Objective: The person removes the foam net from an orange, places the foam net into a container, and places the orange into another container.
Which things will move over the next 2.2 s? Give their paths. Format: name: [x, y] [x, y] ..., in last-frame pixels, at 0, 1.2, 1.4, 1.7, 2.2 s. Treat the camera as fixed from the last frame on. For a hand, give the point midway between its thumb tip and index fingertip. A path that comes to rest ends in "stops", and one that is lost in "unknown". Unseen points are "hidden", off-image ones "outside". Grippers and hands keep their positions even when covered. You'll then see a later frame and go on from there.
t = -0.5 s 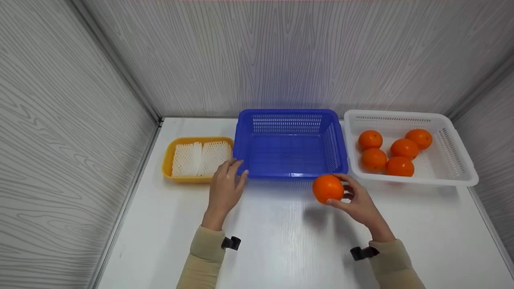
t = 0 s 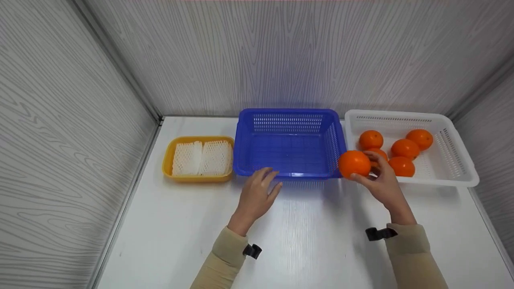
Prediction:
orange: [354, 165] [373, 134] [371, 138] [368, 142] hidden
left hand: [277, 174] [311, 187] stops
right hand: [353, 159] [372, 125] [368, 128] [364, 133] unknown

